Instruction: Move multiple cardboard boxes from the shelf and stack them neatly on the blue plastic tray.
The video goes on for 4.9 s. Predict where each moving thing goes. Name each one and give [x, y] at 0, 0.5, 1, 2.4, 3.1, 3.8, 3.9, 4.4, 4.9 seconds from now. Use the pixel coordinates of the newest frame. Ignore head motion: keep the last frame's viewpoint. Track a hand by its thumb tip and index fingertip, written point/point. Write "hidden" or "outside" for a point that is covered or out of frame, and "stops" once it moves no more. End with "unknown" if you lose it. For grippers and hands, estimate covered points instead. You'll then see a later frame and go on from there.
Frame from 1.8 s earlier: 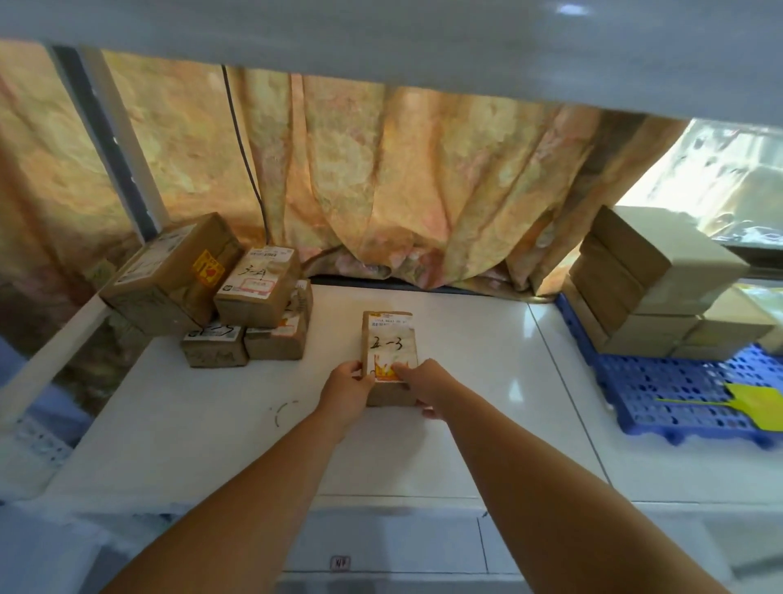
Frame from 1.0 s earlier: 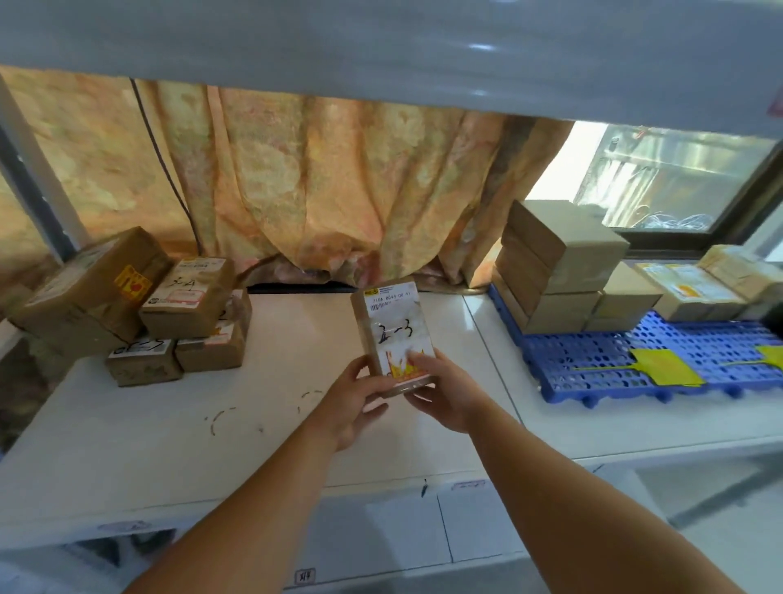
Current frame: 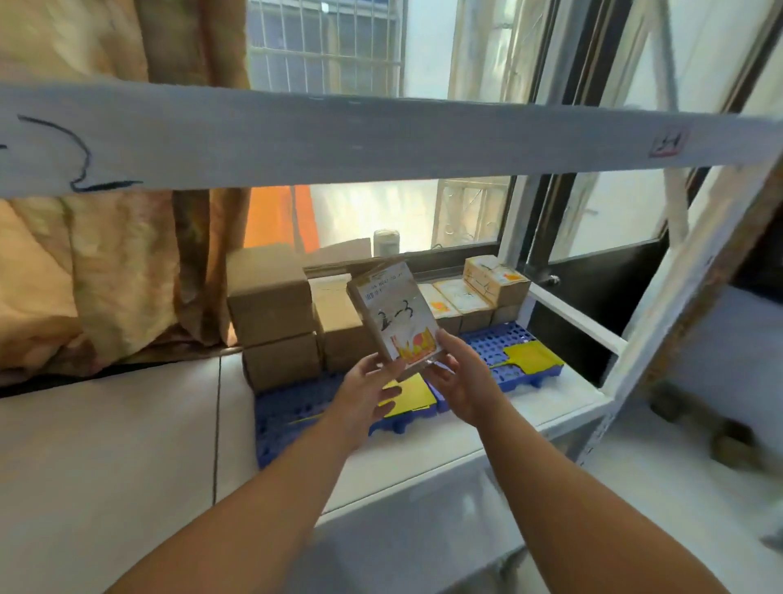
small cardboard box marked 2-3: [394, 318] [450, 311] [461, 276] stops
left hand: [403, 357]/[398, 357] [453, 327]/[440, 329] [467, 280]/[449, 280] [462, 284]/[448, 275] [456, 297]/[448, 292] [86, 554]/[96, 583] outside outside outside
right hand: [435, 336]/[422, 337] [485, 315]/[478, 325] [513, 276]/[508, 276] [514, 281]/[495, 280] [464, 277]/[452, 281] [209, 472]/[211, 483] [154, 505]/[154, 518] outside outside

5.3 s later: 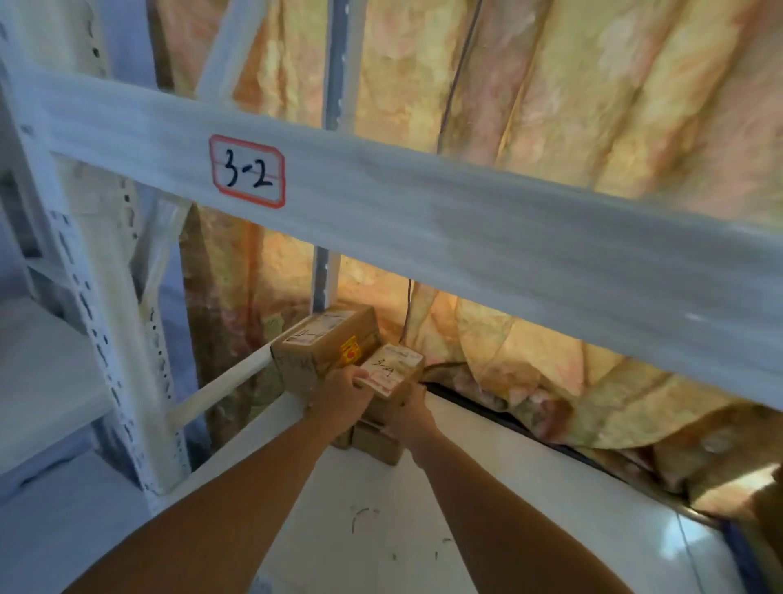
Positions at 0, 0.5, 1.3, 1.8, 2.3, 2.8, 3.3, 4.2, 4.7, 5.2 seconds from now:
small cardboard box marked 3-4 with red stamp: [389, 375] [399, 390] [553, 433] outside outside outside outside outside outside outside
left hand: [368, 384]/[368, 372] [374, 384]/[366, 386] [559, 467]/[530, 441] outside outside outside outside outside outside outside
right hand: [378, 404]/[387, 381] [398, 398]/[400, 411] [580, 485]/[571, 468] outside outside outside outside outside outside outside

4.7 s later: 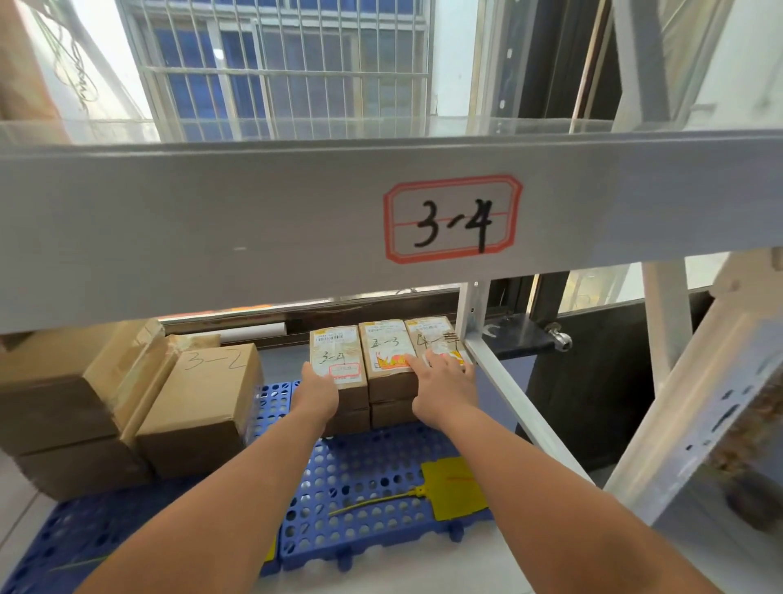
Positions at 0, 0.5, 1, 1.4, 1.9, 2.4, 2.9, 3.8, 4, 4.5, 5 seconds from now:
left hand: [324, 373]/[317, 368] [311, 368]/[298, 357] [160, 430]/[184, 414] outside outside outside outside outside outside outside outside
right hand: [420, 392]/[407, 351] [383, 385]/[365, 351] [185, 421]/[186, 411] outside outside outside outside outside outside outside outside

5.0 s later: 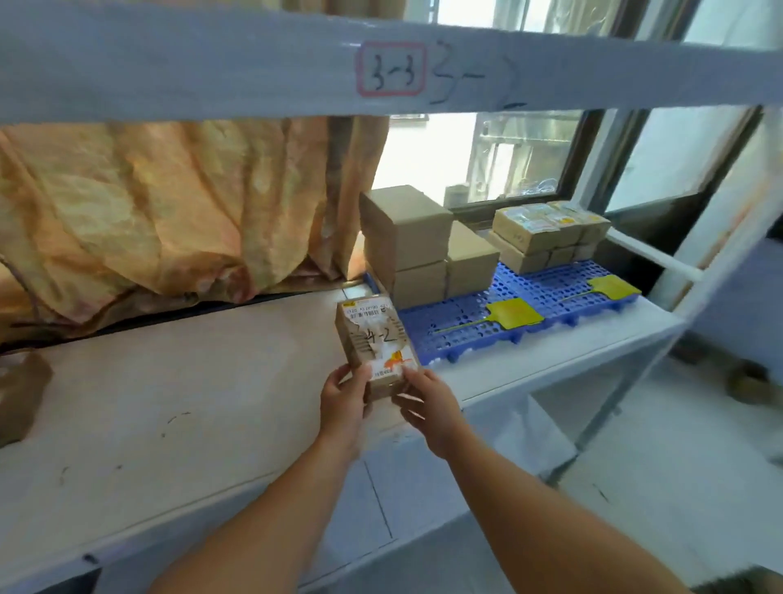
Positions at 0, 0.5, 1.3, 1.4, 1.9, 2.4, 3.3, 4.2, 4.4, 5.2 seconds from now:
small cardboard box marked 4-2: [376, 344] [536, 336] [612, 221] [609, 212] [606, 194] [594, 203] [587, 197] stops
left hand: [368, 366]/[361, 363] [541, 356]/[526, 349] [634, 249]/[600, 222] [629, 233]/[607, 213] [633, 214]/[609, 183] [611, 215]/[599, 188] [605, 218]/[600, 190] [552, 232]/[540, 228] [520, 246]/[507, 247] [287, 428]/[282, 424]
right hand: [403, 370]/[396, 375] [570, 362]/[558, 360] [644, 235]/[630, 237] [637, 224]/[625, 225] [636, 186]/[623, 190] [618, 190]/[610, 191] [616, 190]/[599, 202] [560, 220]/[551, 216] [524, 242]/[517, 240] [308, 398]/[320, 390]

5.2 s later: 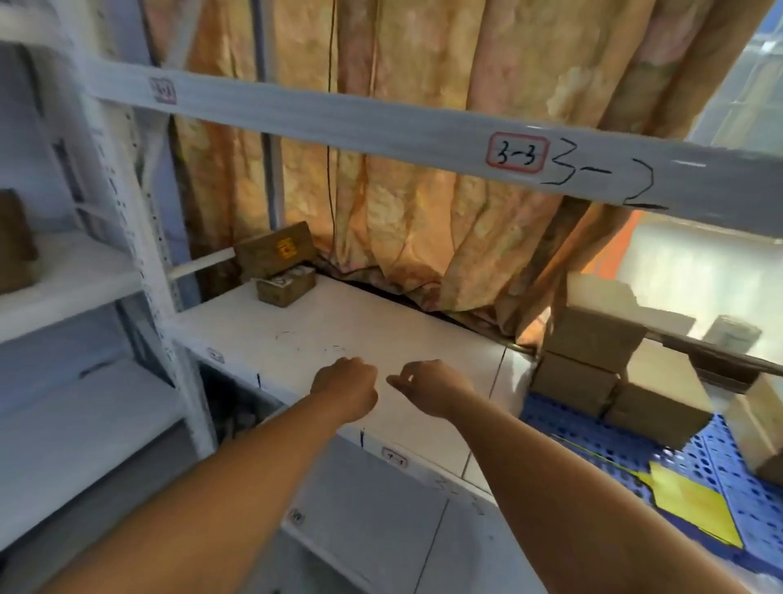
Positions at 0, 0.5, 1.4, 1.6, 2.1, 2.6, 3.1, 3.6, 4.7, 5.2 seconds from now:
larger cardboard box marked 4-4 with yellow sticker: [275, 250] [275, 250] [260, 232] [262, 234] [269, 237] [280, 255] [334, 259] [423, 275] [737, 391] [741, 366]
left hand: [363, 382]/[366, 381] [299, 315]/[295, 319] [239, 246]/[239, 243] [240, 248]/[241, 239] [247, 237]/[247, 242] [269, 247]/[268, 265] [306, 258]/[321, 268] [389, 282]/[399, 279] [684, 392]/[667, 384] [633, 309]/[631, 294]
right hand: [387, 374]/[405, 383] [324, 304]/[335, 314] [247, 251]/[253, 233] [255, 254]/[258, 234] [258, 248]/[275, 243] [287, 248]/[292, 270] [332, 266]/[342, 278] [422, 300]/[426, 302] [745, 442]/[742, 443] outside/[759, 396]

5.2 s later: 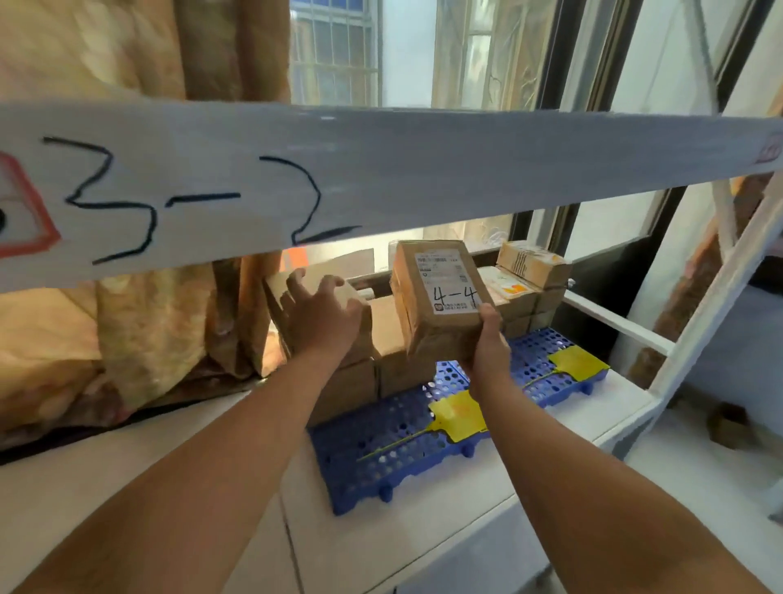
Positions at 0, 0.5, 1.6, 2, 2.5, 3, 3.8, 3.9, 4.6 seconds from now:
larger cardboard box marked 4-4 with yellow sticker: [440, 298] [395, 300] [395, 296] [395, 296] [395, 296] hidden hidden hidden hidden
left hand: [350, 296]/[339, 281] [329, 293]/[286, 300] [266, 307]/[270, 330] [183, 478]/[200, 468] outside outside outside outside outside
right hand: [479, 302]/[462, 315] [436, 279]/[431, 300] [455, 305]/[446, 322] [280, 445]/[291, 464] outside outside outside outside outside

